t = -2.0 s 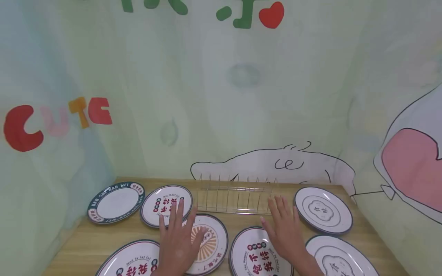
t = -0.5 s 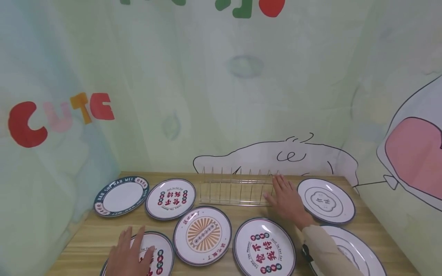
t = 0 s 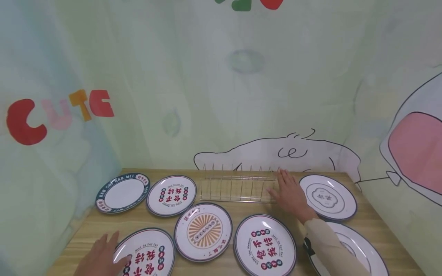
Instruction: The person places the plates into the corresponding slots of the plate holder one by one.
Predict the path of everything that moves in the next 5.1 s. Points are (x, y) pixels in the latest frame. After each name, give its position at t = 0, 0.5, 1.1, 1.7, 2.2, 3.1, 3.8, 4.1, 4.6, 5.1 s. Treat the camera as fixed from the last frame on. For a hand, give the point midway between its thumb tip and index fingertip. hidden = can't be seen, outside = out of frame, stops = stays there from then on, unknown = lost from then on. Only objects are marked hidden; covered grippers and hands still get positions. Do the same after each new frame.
white plate with red Chinese characters: (143, 258) (143, 257) (142, 258) (141, 256) (137, 247) (172, 217) (193, 200) (198, 194) (201, 185) (202, 183)
left hand: (119, 246) (121, 251) (123, 249) (123, 234) (116, 219) (157, 192) (180, 177) (184, 173) (188, 167) (189, 164)

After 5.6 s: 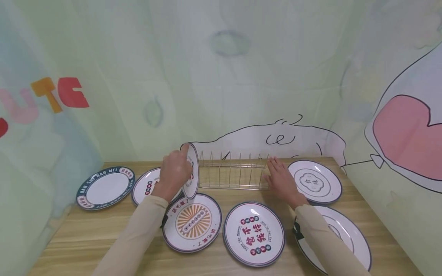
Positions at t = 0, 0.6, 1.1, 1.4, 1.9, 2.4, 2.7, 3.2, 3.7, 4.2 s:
left hand: (179, 153) (181, 148) (182, 146) (182, 149) (184, 151) (182, 148) (182, 147) (184, 146) (163, 157) (126, 176)

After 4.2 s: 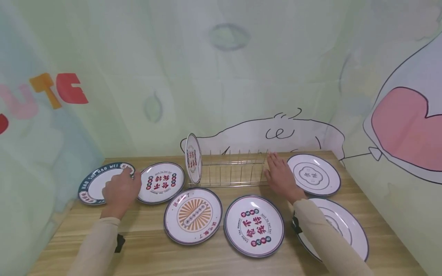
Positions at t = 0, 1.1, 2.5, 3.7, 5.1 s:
white plate with teal lettered rim: (105, 182) (108, 182) (104, 186) (108, 150) (190, 177)
left hand: (127, 171) (95, 188) (84, 195) (81, 146) (175, 156)

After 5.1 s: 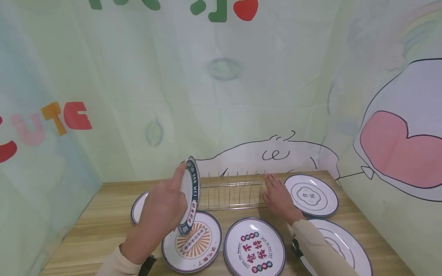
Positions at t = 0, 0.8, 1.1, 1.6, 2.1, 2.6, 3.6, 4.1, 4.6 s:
white plate with teal lettered rim: (189, 196) (204, 193) (206, 190) (206, 186) (206, 185) (205, 184) (204, 182) stops
left hand: (174, 177) (194, 177) (198, 173) (198, 168) (197, 167) (194, 167) (191, 165) (154, 175) (139, 196)

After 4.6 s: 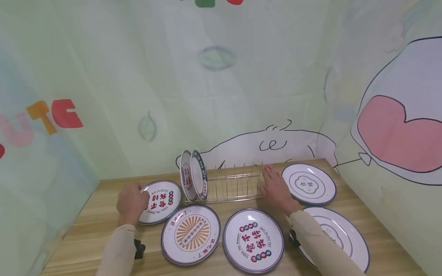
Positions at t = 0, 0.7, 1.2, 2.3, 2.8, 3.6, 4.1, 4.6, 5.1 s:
white plate with red Chinese characters: (157, 202) (157, 202) (157, 202) (153, 199) (144, 197) (165, 193) (193, 199) (207, 195) (210, 191)
left hand: (136, 193) (133, 201) (135, 203) (126, 191) (118, 181) (140, 166) (174, 174) (195, 173) (200, 166)

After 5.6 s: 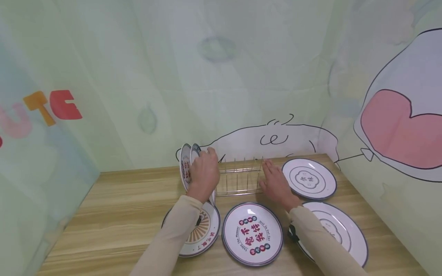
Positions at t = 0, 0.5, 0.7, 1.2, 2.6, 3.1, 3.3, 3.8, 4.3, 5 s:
white plate with red Chinese characters: (213, 180) (214, 173) (214, 171) (213, 170) (209, 167) stops
left hand: (202, 155) (206, 150) (206, 149) (205, 150) (182, 154) (167, 175) (164, 183) (162, 197) (161, 205) (170, 213)

